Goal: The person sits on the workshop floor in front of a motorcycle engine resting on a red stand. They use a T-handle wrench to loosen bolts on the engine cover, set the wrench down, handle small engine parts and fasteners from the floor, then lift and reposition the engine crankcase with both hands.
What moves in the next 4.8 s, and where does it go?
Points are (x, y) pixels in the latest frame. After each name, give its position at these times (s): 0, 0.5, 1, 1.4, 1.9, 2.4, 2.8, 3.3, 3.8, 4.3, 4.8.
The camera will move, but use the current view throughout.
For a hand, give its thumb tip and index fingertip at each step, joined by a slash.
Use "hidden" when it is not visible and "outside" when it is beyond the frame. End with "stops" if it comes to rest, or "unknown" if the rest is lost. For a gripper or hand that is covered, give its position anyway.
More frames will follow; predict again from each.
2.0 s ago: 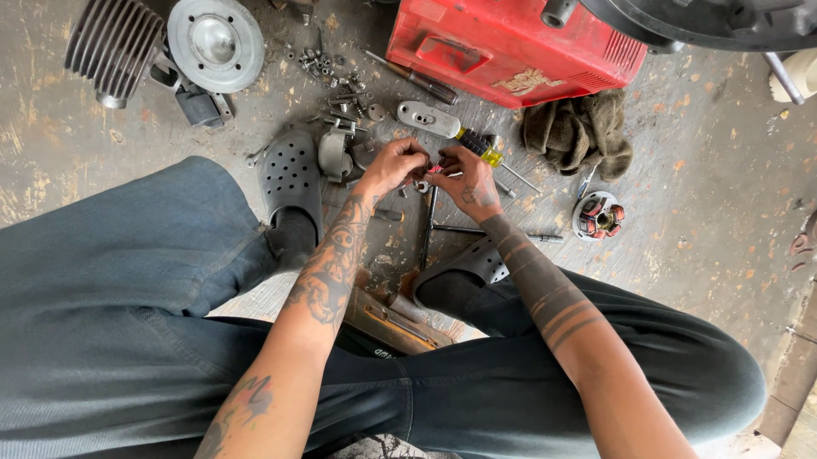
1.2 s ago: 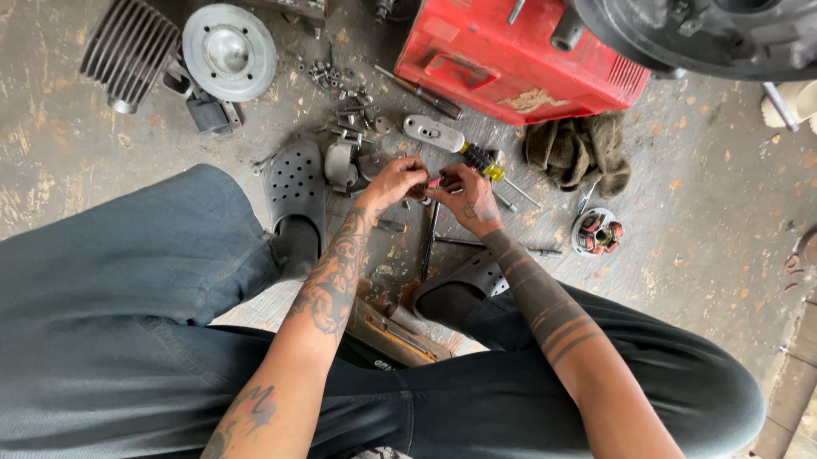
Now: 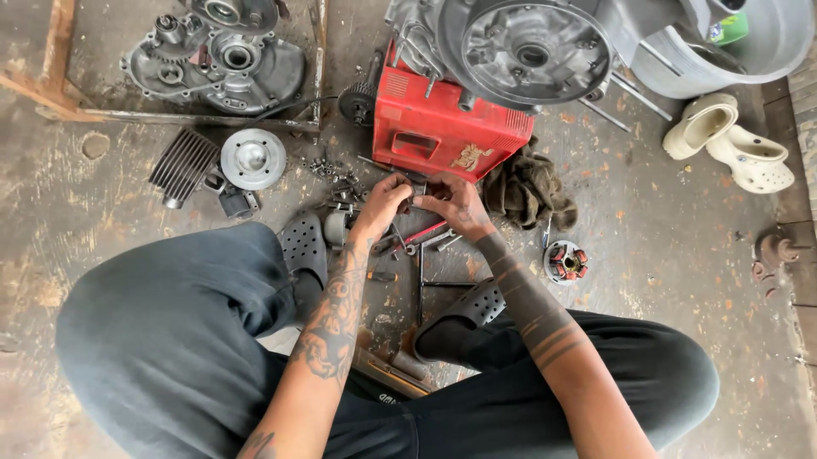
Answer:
thin metal ring: (419, 191) (454, 193) (464, 192) (463, 186) (430, 201) (341, 170) (335, 161) (332, 162) (336, 141) stops
left hand: (411, 190)/(412, 192) (443, 188)/(446, 189) (450, 193)/(450, 191) (420, 198)/(421, 189) (292, 185)/(291, 182) (349, 194)/(358, 197) (350, 195)/(342, 188) (339, 198)/(335, 188) (353, 183)/(356, 173) (374, 196)/(370, 182) (371, 188)/(368, 178)
right hand: (415, 204)/(426, 185) (448, 203)/(459, 189) (457, 201)/(461, 186) (453, 198)/(466, 178) (421, 226)/(431, 206) (353, 210)/(358, 190) (352, 200)/(350, 173) (347, 199)/(341, 171) (406, 177)/(406, 173) (400, 179)/(401, 174) (394, 173)/(398, 170)

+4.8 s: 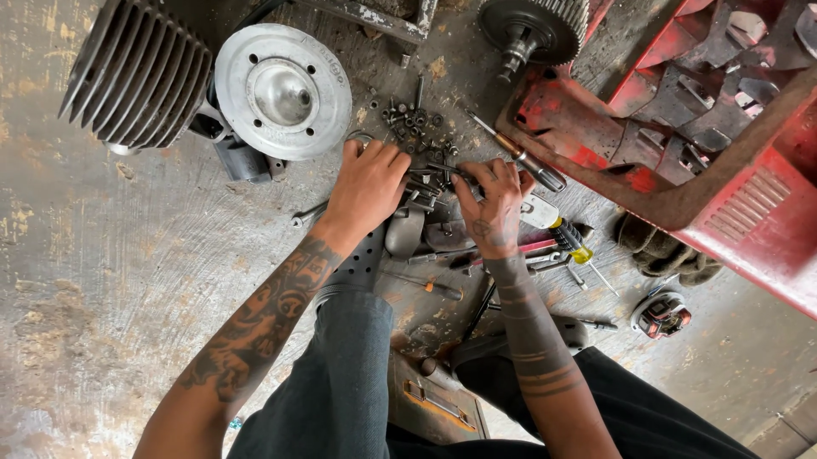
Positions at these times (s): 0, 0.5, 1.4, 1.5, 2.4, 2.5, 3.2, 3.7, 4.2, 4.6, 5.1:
long dark steel bolt: (444, 168) (475, 165) hidden hidden hidden hidden hidden outside hidden hidden hidden
right hand: (450, 173)/(458, 167) (482, 171)/(489, 163) outside unknown

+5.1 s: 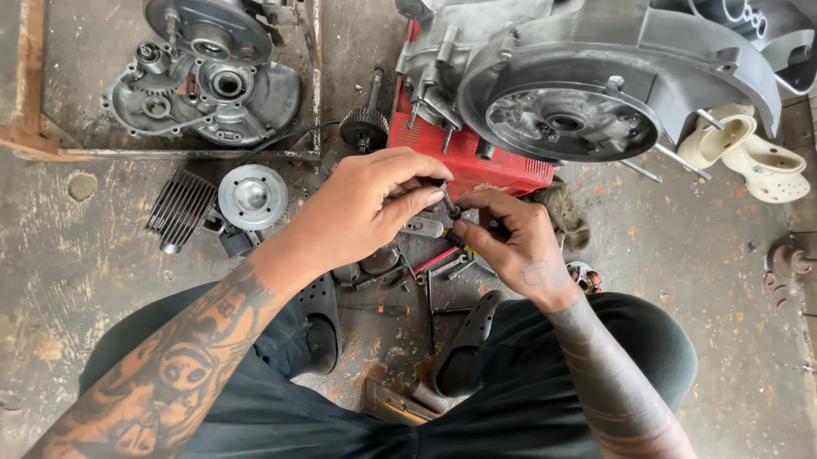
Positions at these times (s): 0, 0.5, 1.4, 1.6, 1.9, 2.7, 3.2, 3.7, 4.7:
long dark steel bolt: (449, 203) (440, 215) (439, 214) (430, 219) (430, 214) (448, 194) (449, 226) (446, 225) (450, 216)
small steel nut: (443, 186) hidden hidden hidden (410, 212) hidden hidden hidden (435, 216)
dark steel bolt: (498, 229) (476, 232) (476, 227) (476, 226) (475, 224) (493, 213) (488, 226) (494, 228) (505, 221)
left hand: (434, 194)/(450, 178) (429, 197)/(419, 197) (424, 200)/(408, 215) (425, 194)/(395, 225) (413, 205)/(395, 233) (407, 204)/(400, 185) (435, 240)/(452, 220) (439, 235)/(454, 217) (430, 230)/(438, 210)
right hand: (457, 227)/(455, 210) (441, 235)/(444, 217) (444, 228)/(450, 216) (435, 234)/(440, 222) (438, 227)/(445, 210) (457, 214)/(465, 201) (450, 240)/(446, 230) (455, 242)/(451, 228) (468, 226)/(461, 216)

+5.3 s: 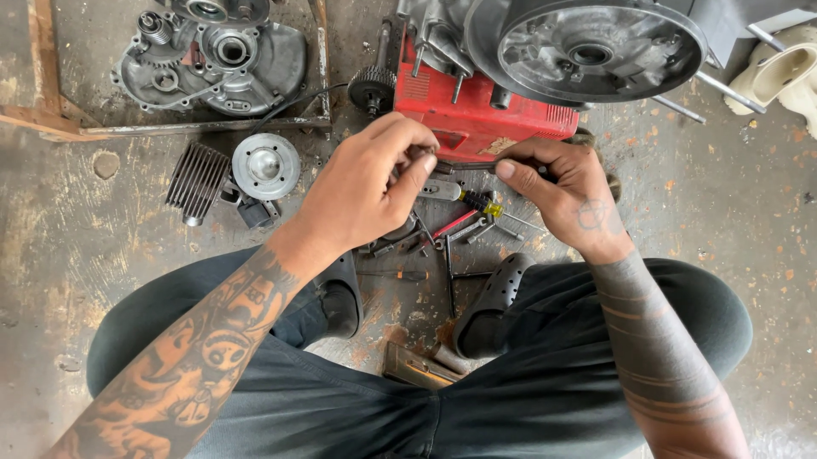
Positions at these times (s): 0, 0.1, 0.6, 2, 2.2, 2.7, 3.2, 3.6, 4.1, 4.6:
long dark steel bolt: (474, 166) (478, 172) (469, 184) (453, 207) (457, 195) (438, 196) (469, 179) (430, 124) (450, 97) (445, 89)
small steel nut: (431, 150) (424, 148) (432, 170) (443, 189) (443, 189) hidden hidden hidden hidden hidden
dark steel bolt: (543, 170) (542, 169) (524, 188) hidden hidden hidden hidden hidden hidden hidden
left hand: (424, 161)/(430, 155) (419, 156)/(423, 153) (420, 169)/(433, 170) (443, 194)/(456, 198) (437, 196)/(447, 201) (419, 182)/(425, 185) (305, 47)/(311, 71) (359, 41)/(370, 73) (375, 44)/(396, 51) (395, 48)/(411, 37)
right hand: (506, 171)/(498, 166) (510, 168)/(500, 168) (479, 197)/(478, 181) (457, 216)/(454, 198) (462, 206)/(458, 187) (453, 210)/(451, 194) (485, 195)/(490, 180) (427, 135)/(436, 128) (443, 110)/(456, 108) (439, 106)/(454, 101)

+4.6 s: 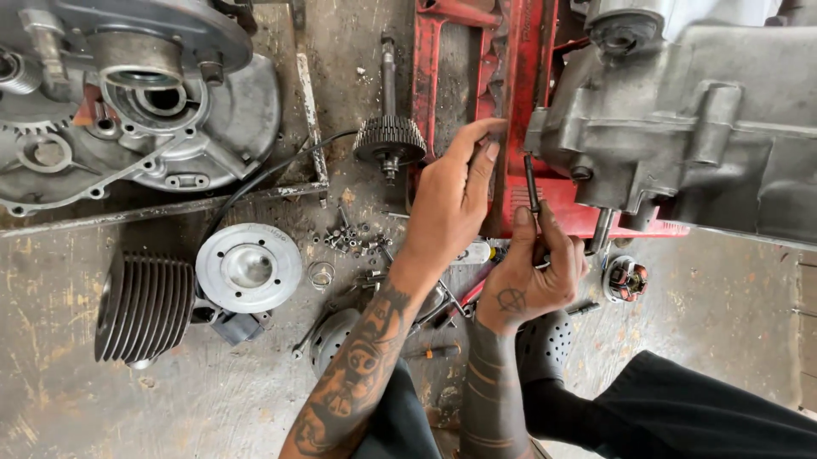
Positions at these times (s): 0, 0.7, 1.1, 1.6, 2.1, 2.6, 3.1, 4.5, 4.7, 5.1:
long dark steel bolt: (531, 184) (532, 182) (532, 178) (522, 177) (521, 168) (533, 165) (535, 166) (536, 167) (537, 170) hidden
left hand: (490, 147)/(505, 121) (497, 168)/(507, 168) (521, 196)/(479, 217) (518, 205)/(477, 211) (522, 183)/(482, 201) (524, 177)/(497, 187) (522, 172)/(486, 193) (523, 174)/(492, 190) (527, 174)/(496, 175) (527, 162)/(508, 166)
right hand: (521, 207)/(547, 206) (515, 196)/(540, 197) (527, 194)/(539, 191) (508, 228)/(517, 205) (510, 224)/(521, 183) (513, 232)/(536, 184) (508, 233)/(534, 176) (500, 227)/(535, 178) (511, 235)/(536, 179) (509, 230)/(536, 178)

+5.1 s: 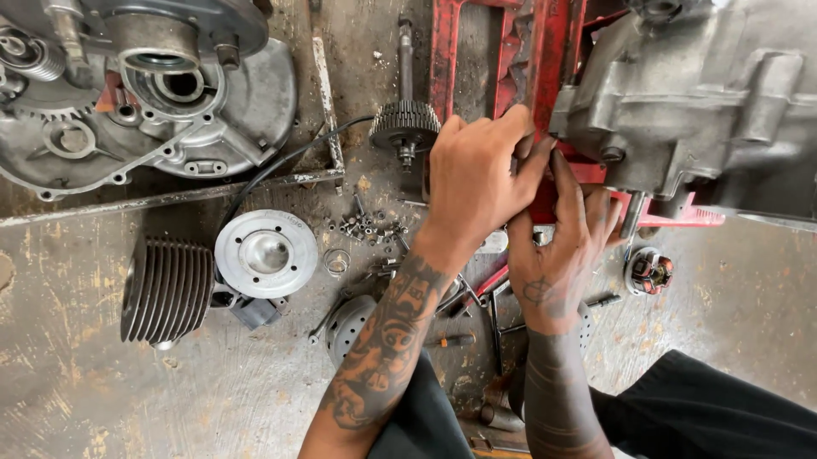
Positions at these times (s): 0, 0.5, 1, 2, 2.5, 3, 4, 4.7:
left hand: (545, 139)/(525, 143) (551, 146)/(534, 116) (407, 234)/(422, 249) (388, 319)/(433, 308) (388, 320)/(440, 314) (435, 345)/(439, 332) (534, 125)/(517, 105) (562, 133)/(567, 126)
right hand: (525, 212)/(554, 156) (652, 309)/(673, 311) outside (420, 366)/(420, 346) (422, 369)/(421, 360) (441, 348)/(440, 337) (538, 303)/(540, 231) (560, 294)/(532, 226)

